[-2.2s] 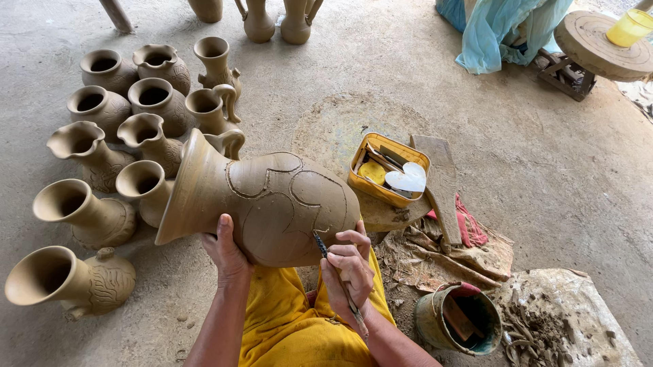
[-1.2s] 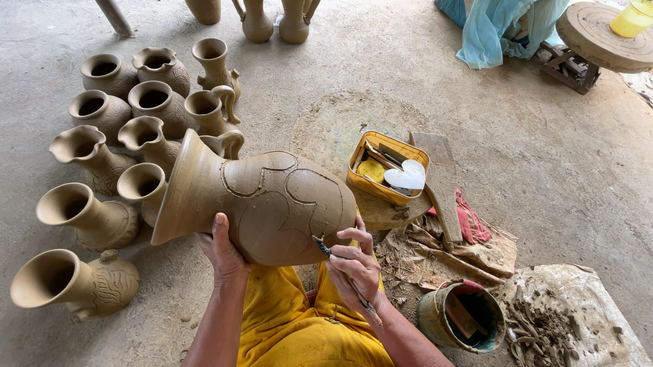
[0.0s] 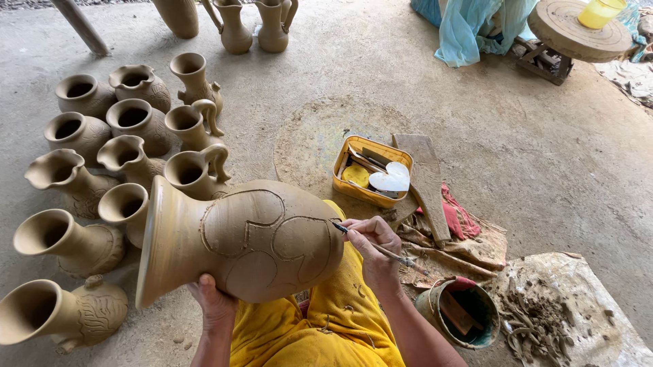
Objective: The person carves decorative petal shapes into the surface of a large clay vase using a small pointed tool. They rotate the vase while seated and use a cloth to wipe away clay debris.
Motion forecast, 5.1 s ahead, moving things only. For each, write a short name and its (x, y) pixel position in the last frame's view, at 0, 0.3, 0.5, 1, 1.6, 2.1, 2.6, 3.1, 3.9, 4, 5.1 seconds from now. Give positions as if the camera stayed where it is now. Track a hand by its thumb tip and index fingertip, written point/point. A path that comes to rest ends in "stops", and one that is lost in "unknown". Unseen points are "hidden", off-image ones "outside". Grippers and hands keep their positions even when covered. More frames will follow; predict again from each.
thin pointed carving tool: (377, 248) (377, 254) (371, 256) (368, 261) (364, 273) (360, 290) (357, 306) (351, 317) (343, 329) (342, 329) (336, 334)
left hand: (208, 277)/(193, 248) (206, 276)/(191, 247) (204, 274)/(188, 247) (205, 263)/(189, 244) (204, 259)/(191, 241) (205, 257)/(190, 242) (208, 256)/(195, 244) stops
right hand: (351, 233)/(354, 233) (345, 236)/(348, 236) (341, 238)/(344, 238) (341, 243)/(344, 244) (341, 252)/(343, 253) (339, 262)/(341, 264) (337, 272)/(342, 276) (335, 279)/(338, 286) (329, 291)/(333, 298) (329, 291)/(332, 298) (321, 293)/(324, 302)

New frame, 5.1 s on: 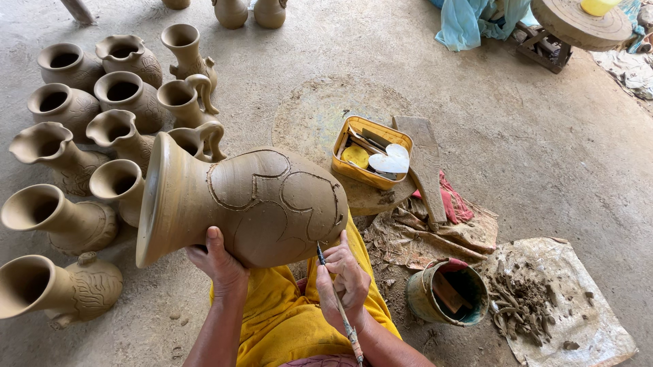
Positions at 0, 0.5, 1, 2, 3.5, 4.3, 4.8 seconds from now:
large carved clay vase: (243, 206) (243, 208) (242, 217) (244, 229) (240, 214) (237, 212) (235, 206)
thin pointed carving tool: (340, 304) (385, 278) (373, 244) (356, 194) (366, 216) stops
left hand: (214, 230)/(196, 219) (215, 234)/(196, 220) (215, 245)/(200, 226) (256, 282)/(240, 257) (246, 239)/(216, 222) (244, 238)/(215, 220) (240, 229)/(206, 211)
right hand: (326, 265)/(329, 273) (365, 243)/(356, 244) (357, 228)/(362, 202) (340, 174)/(330, 171) (334, 225)/(334, 216) (340, 219)/(338, 210) (341, 216)/(339, 207)

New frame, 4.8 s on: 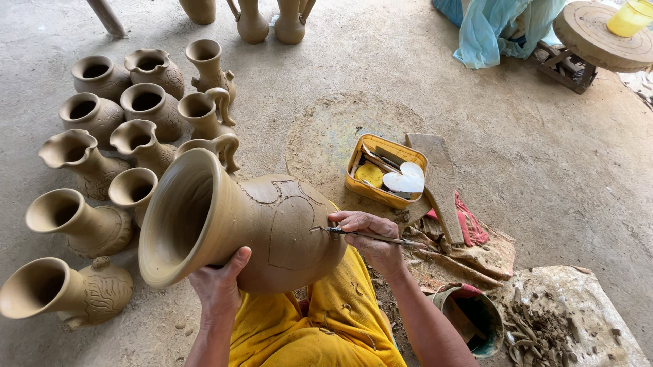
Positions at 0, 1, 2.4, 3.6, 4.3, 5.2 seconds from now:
thin pointed carving tool: (373, 238) (381, 263) (362, 306) (313, 314) (319, 306) (335, 298)
left hand: (246, 250)/(214, 229) (247, 247)/(215, 226) (245, 248)/(208, 227) (251, 246)/(221, 231) (249, 234)/(216, 218) (250, 234)/(215, 215)
right hand: (347, 241)/(346, 232) (346, 250)/(346, 243) (336, 271)/(339, 274) (285, 289)/(291, 285) (289, 277)/(293, 275) (306, 277)/(311, 274)

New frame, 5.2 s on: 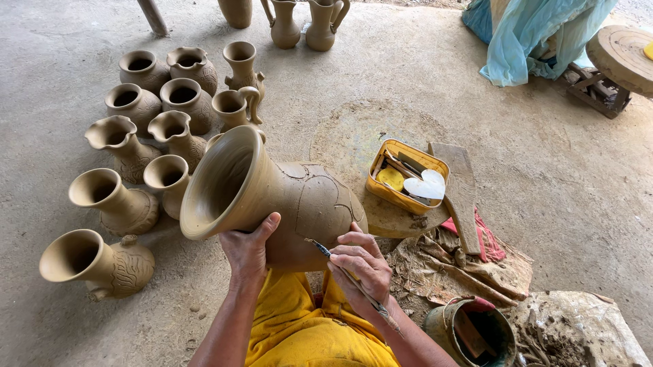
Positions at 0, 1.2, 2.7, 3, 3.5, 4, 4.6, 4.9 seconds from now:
large carved clay vase: (272, 203) (271, 202) (270, 204) (270, 206) (267, 209) (270, 212) (275, 232) (273, 231)
thin pointed carving tool: (354, 284) (374, 274) (397, 252) (399, 248) (393, 261) (394, 273) (400, 224) (383, 212)
left hand: (277, 217)/(245, 198) (274, 214)/(238, 195) (272, 217)/(240, 197) (272, 217)/(241, 198) (271, 221)/(241, 201) (278, 233)/(247, 214) (287, 265)/(277, 246) (286, 267)/(278, 245)
right hand: (327, 262)/(332, 259) (342, 260)/(349, 256) (361, 253)/(368, 247) (363, 249)/(370, 244) (364, 251)/(367, 252) (354, 249)/(355, 248) (359, 233)/(360, 225) (344, 231)/(344, 222)

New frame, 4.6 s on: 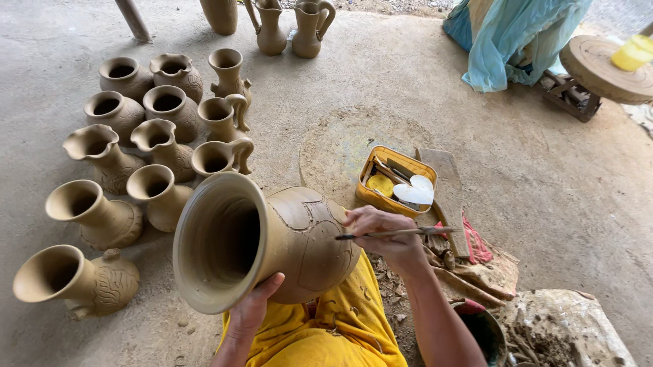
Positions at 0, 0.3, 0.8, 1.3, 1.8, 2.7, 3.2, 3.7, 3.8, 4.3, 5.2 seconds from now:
large carved clay vase: (267, 243) (265, 241) (267, 244) (266, 245) (264, 243) (265, 230) stops
thin pointed carving tool: (396, 232) (378, 221) (380, 224) (385, 220) (384, 222) (389, 229) (390, 241) (390, 251) (389, 254) (379, 278) (372, 305)
left hand: (281, 276)/(270, 257) (280, 278)/(271, 255) (283, 287)/(272, 258) (283, 290)/(276, 259) (278, 284)/(266, 258) (276, 266)/(265, 241) (277, 264)/(265, 241) (276, 263)/(264, 241) (276, 264)/(264, 241) (276, 266)/(265, 245) (279, 267)/(267, 250)
right hand: (355, 242)/(356, 234) (339, 241)/(340, 232) (342, 244)/(344, 235) (349, 239)/(348, 229) (355, 234)/(353, 224) (359, 228)/(359, 220) (358, 233)/(361, 227) (360, 238)/(362, 233) (360, 240)/(362, 236) (354, 252)/(356, 252) (352, 269)/(355, 275)

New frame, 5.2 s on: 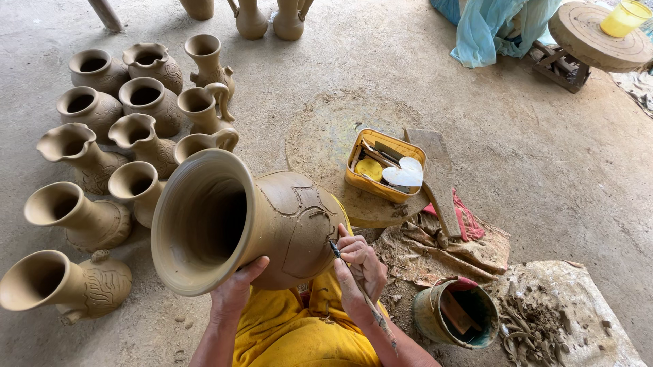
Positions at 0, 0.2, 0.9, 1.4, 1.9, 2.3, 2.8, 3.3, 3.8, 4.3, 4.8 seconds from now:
large carved clay vase: (249, 226) (249, 226) (251, 229) (255, 241) (262, 241) (264, 240) (265, 238) (262, 240) (261, 240) (260, 238) (253, 241)
thin pointed carving tool: (361, 293) (361, 294) (359, 287) (369, 262) (366, 261) (354, 284) (346, 297) (339, 316) (333, 331) (329, 341) (399, 309)
left hand: (268, 261)/(255, 244) (269, 261)/(255, 245) (271, 260)/(253, 244) (287, 270)/(276, 255) (301, 272)/(296, 261) (302, 273)/(299, 260) (298, 275)/(301, 258) (288, 277)/(301, 261) (294, 278)/(300, 263) (298, 276)/(300, 264) (282, 274)/(272, 257)
right hand: (339, 258)/(343, 264) (341, 260)/(344, 267) (342, 257)/(346, 261) (337, 237)/(340, 238) (334, 235)/(338, 236) (329, 246)/(336, 245) (326, 257)/(331, 258) (321, 274)/(325, 275) (320, 290)/(325, 294) (317, 301)/(322, 308) (373, 269)/(367, 268)

